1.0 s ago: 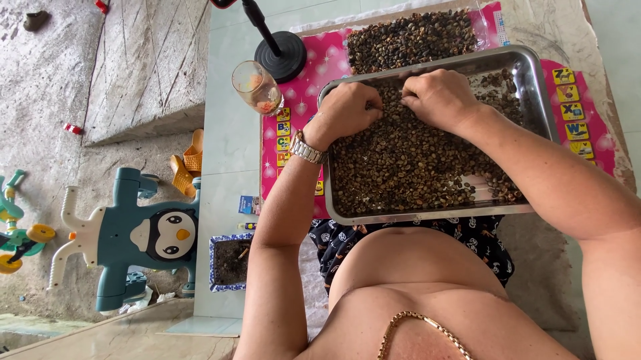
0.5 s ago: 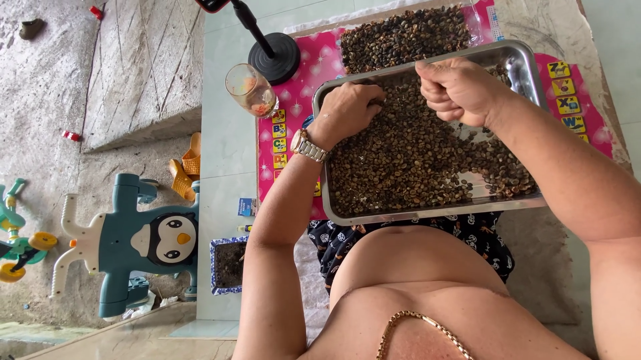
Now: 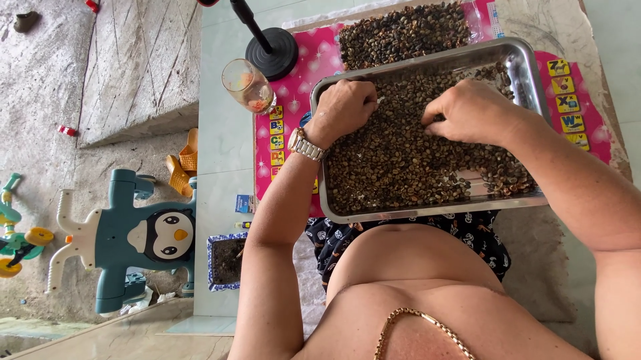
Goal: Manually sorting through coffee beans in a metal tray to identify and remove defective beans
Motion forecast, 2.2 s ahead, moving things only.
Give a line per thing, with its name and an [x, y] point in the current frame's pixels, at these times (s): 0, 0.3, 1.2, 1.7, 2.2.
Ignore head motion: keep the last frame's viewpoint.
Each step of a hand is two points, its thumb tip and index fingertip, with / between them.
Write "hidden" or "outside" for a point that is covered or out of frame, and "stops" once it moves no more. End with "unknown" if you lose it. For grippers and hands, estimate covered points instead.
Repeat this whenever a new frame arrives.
left hand: [371, 104]/[369, 104] [373, 102]/[371, 103] [385, 118]/[389, 117] [384, 126]/[387, 122] [368, 135]/[373, 131]
right hand: [433, 127]/[431, 127] [431, 121]/[430, 125] [457, 129]/[454, 128] [455, 111]/[457, 114] [424, 119]/[422, 122]

